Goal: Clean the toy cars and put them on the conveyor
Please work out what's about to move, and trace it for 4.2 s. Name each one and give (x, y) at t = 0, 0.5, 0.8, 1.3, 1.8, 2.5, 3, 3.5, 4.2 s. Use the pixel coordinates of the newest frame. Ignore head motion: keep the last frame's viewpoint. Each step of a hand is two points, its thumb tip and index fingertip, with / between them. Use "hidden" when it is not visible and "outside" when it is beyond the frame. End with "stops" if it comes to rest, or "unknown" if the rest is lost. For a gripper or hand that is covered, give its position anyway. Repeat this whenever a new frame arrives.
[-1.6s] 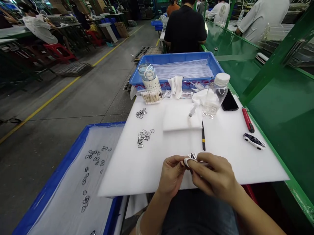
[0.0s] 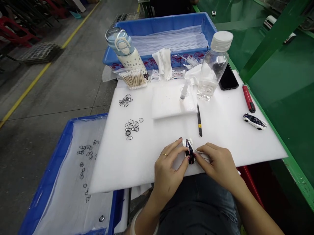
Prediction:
white and black toy car: (189, 151) (191, 154) (191, 153) (236, 136) outside outside outside hidden hidden
white and black toy car: (255, 121) (255, 121) (255, 121) (255, 121) (254, 122) (183, 154) (187, 149) (186, 144) (186, 145)
white wiping cloth: (202, 155) (206, 154) (201, 151) (227, 121) stops
clear plastic syringe: (184, 90) (184, 90) (184, 90) (184, 90) (184, 90) (184, 90) (191, 109) (210, 134) (208, 136)
left hand: (185, 155)/(188, 149) (191, 160)/(194, 143) (194, 159)/(191, 143) (182, 153)/(181, 143) (184, 155)/(186, 148) (182, 163)/(185, 149) (185, 153)/(188, 141) (188, 149)/(187, 141) (187, 149)/(187, 143)
right hand: (196, 153)/(196, 154) (209, 157)/(202, 150) (206, 151)/(201, 145) (232, 141)/(239, 126) (261, 129)/(268, 115) (186, 112)/(185, 102) (182, 116)/(181, 117) (240, 117)/(209, 145) (229, 115)/(205, 147)

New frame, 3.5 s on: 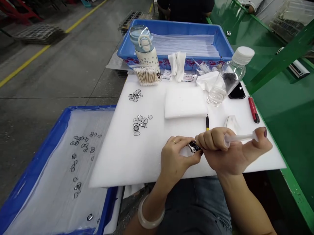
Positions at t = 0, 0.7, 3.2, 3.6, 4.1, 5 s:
white wiping cloth: (232, 123) (232, 123) (252, 137) (252, 135) (199, 150) (193, 154)
clear plastic syringe: (230, 138) (225, 140) (197, 94) stops
small black-rimmed clear window piece: hidden hidden hidden (166, 142) (185, 154) (184, 155)
left hand: (196, 151)/(196, 143) (196, 151)/(197, 145) (148, 141)/(159, 139) (168, 144)/(168, 141) (184, 156)/(184, 149) (189, 155)/(186, 149)
right hand: (271, 125)/(229, 149) (259, 123)/(224, 150) (266, 124)/(276, 125) (261, 119)/(272, 121) (204, 155)/(200, 153) (200, 162)/(194, 159)

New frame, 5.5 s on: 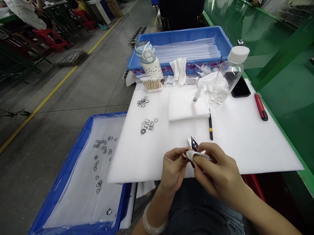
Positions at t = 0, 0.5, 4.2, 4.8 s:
white wiping cloth: (196, 155) (199, 156) (290, 76) (187, 152)
left hand: (189, 155)/(187, 149) (189, 155)/(186, 149) (179, 150)/(181, 147) (186, 157)/(185, 154)
right hand: (199, 161)/(192, 159) (202, 160)/(195, 158) (310, 36)/(298, 51) (191, 157)/(184, 155)

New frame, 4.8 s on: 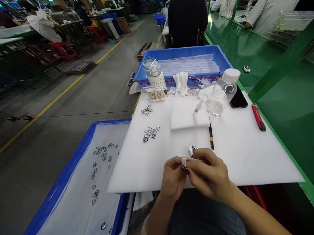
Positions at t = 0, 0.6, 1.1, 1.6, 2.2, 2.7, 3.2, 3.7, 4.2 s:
white wiping cloth: (189, 161) (199, 174) (233, 156) (280, 161) (230, 153) (229, 153) (230, 152) (228, 153) (224, 158)
small black-rimmed clear window piece: (184, 166) (189, 166) (194, 166) (199, 160) hidden hidden hidden hidden hidden
left hand: (188, 166)/(187, 163) (190, 167)/(187, 162) (193, 168)/(192, 163) (197, 162)/(199, 158) (194, 161)/(195, 153) (194, 160)/(195, 153) (193, 160)/(195, 153) (195, 164)/(197, 150) (195, 164)/(201, 150)
right hand: (193, 166)/(186, 164) (200, 175)/(193, 174) (243, 148)/(241, 156) (288, 151)/(278, 163) (204, 157)/(209, 160) (204, 156)/(207, 160) (202, 156)/(207, 160) (212, 157)/(211, 159) (207, 166)/(202, 162)

